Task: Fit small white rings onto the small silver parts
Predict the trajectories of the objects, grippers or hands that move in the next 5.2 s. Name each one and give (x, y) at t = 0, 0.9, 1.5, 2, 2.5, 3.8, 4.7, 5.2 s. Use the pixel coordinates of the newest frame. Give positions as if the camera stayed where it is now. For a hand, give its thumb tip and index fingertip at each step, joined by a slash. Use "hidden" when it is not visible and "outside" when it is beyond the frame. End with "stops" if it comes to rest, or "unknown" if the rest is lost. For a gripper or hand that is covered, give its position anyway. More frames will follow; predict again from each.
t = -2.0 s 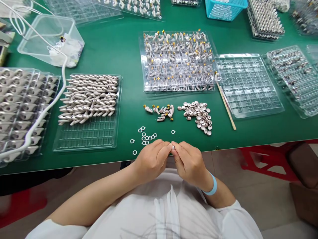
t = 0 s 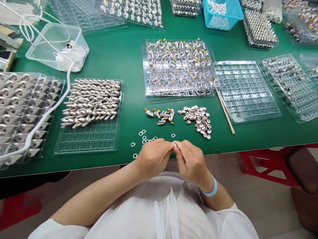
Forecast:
silver earbud-shaped part: (175, 145) (162, 141) (89, 137) (85, 124) (88, 122) hidden hidden hidden
silver part with yellow tab: (161, 123) (161, 123) (161, 123) (161, 123) (161, 123) (170, 132) (175, 147) (177, 148)
left hand: (171, 148)/(176, 150) (165, 144)/(164, 141) (93, 137)/(94, 135) (88, 127)/(91, 125) (90, 125)/(92, 125) (167, 135)/(168, 135) (171, 147)/(171, 144) (170, 151)/(174, 149)
right hand: (177, 150)/(172, 144) (182, 143)/(176, 136) (181, 146)/(177, 139) (181, 148)/(175, 141) (180, 149)/(174, 141) (184, 146)/(182, 132) (178, 151)/(173, 145) (175, 155)/(172, 144)

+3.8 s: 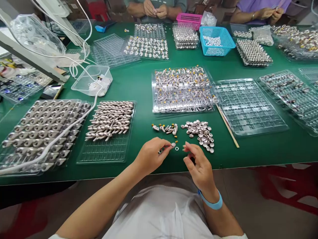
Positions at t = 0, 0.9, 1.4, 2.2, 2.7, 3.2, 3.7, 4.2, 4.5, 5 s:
silver part with yellow tab: (173, 145) (178, 160) (179, 160) (178, 162) (176, 166) (176, 168) (177, 171) (184, 170) (191, 167) (192, 166)
left hand: (171, 147)/(171, 148) (174, 159)/(174, 157) (173, 163)/(176, 161) (173, 161)/(175, 161) (172, 164)/(173, 167) (171, 166)/(173, 170) (172, 168)/(172, 173) (154, 148)/(157, 151) (176, 142)/(180, 143) (190, 139)/(190, 142)
right hand: (187, 158)/(184, 145) (181, 164)/(176, 157) (178, 167)/(174, 156) (181, 163)/(181, 166) (180, 167)/(181, 170) (180, 168)/(181, 172) (178, 170)/(180, 173) (184, 166)/(187, 170) (191, 163)/(193, 168) (192, 163)/(194, 167)

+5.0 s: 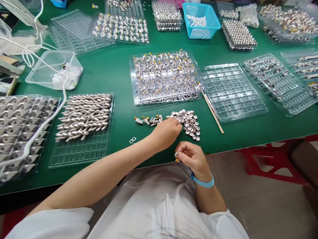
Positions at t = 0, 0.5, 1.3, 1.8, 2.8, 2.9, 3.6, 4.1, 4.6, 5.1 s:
silver part with yellow tab: (177, 156) (182, 155) (168, 157) (167, 154) (162, 154) (161, 154) (161, 156) (163, 153) (163, 152) (161, 154)
round silver cap: hidden (176, 121) (166, 142) (158, 148) (158, 152) (158, 153) (158, 154) (157, 150) (158, 151) (158, 153)
left hand: (176, 129)/(177, 132) (173, 130)/(175, 130) (165, 147)/(169, 141) (159, 152)/(162, 146) (158, 154)/(163, 152) (158, 155)/(162, 152) (158, 156)/(163, 153) (160, 152)/(161, 149) (161, 152)/(161, 152) (158, 155)/(159, 154)
right hand: (177, 153)/(179, 156) (183, 153)/(184, 157) (172, 158)/(169, 160) (171, 154)/(169, 156) (164, 152)/(165, 157) (163, 152)/(165, 157) (162, 153)/(165, 158) (164, 155)/(165, 150) (164, 154)/(165, 149) (162, 157)/(162, 151)

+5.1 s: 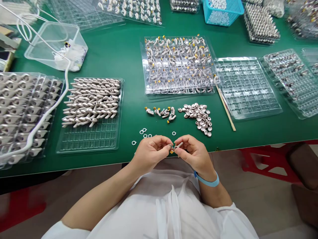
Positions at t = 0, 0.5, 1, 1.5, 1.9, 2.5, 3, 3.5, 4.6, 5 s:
round silver cap: (171, 146) (173, 145) (173, 146) (175, 144) (173, 145) (176, 150) (182, 153) (175, 151) (174, 150) (174, 154)
left hand: (172, 148)/(172, 147) (175, 146)/(176, 144) (175, 148)/(175, 146) (179, 148)/(178, 142) (177, 149)/(176, 142) (177, 145)/(178, 144) (178, 149)/(178, 144) (174, 149)/(176, 146) (173, 148)/(180, 142) (174, 151)/(184, 149)
right hand: (176, 150)/(176, 144) (182, 150)/(180, 141) (181, 146)/(176, 141) (183, 145)/(179, 143) (182, 145)/(179, 144) (182, 145)/(179, 145) (179, 146)/(177, 145) (181, 146)/(180, 146) (181, 148)/(180, 150) (180, 150)/(182, 152)

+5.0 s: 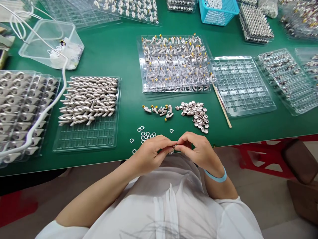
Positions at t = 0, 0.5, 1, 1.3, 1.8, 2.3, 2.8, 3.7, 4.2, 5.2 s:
silver part with yellow tab: (174, 147) (172, 143) (172, 141) (171, 141) (169, 142) (169, 139) (170, 140) (170, 143) (168, 144) (169, 146)
round silver cap: (171, 151) (169, 149) hidden hidden hidden (168, 143) (172, 144) (171, 143) (169, 144) (169, 146)
left hand: (171, 148)/(181, 145) (172, 143)/(177, 142) (170, 144)/(176, 142) (168, 145)/(175, 142) (169, 142)/(173, 141) (170, 136)/(172, 135) (171, 140)/(173, 138) (170, 146)/(175, 142) (168, 146)/(171, 144) (170, 145)/(167, 150)
right hand: (177, 146)/(179, 148) (177, 144)/(175, 145) (174, 143)/(176, 146) (173, 144)/(175, 147) (173, 142)/(173, 145) (165, 149)/(172, 142) (173, 148)/(172, 144) (172, 146)/(171, 143) (172, 147)/(170, 144) (173, 148)/(168, 144)

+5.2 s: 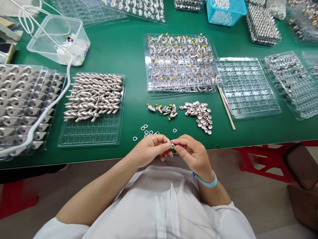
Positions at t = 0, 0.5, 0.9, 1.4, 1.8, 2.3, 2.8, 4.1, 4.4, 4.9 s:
round silver cap: (173, 145) (173, 147) (179, 148) (179, 145) (177, 145) (175, 144) (175, 147) (176, 148) stops
left hand: (174, 145)/(170, 150) (175, 144)/(169, 151) (179, 147)/(171, 153) (171, 147)/(177, 146) (172, 145)/(175, 145) (171, 145)/(174, 144) (171, 148)/(177, 146) (170, 152)/(176, 149) stops
right hand: (177, 148)/(171, 144) (175, 150)/(171, 145) (177, 150)/(176, 149) (177, 146)/(176, 146) (177, 148)/(176, 143) (179, 148)/(176, 140) (177, 150)/(175, 143) stops

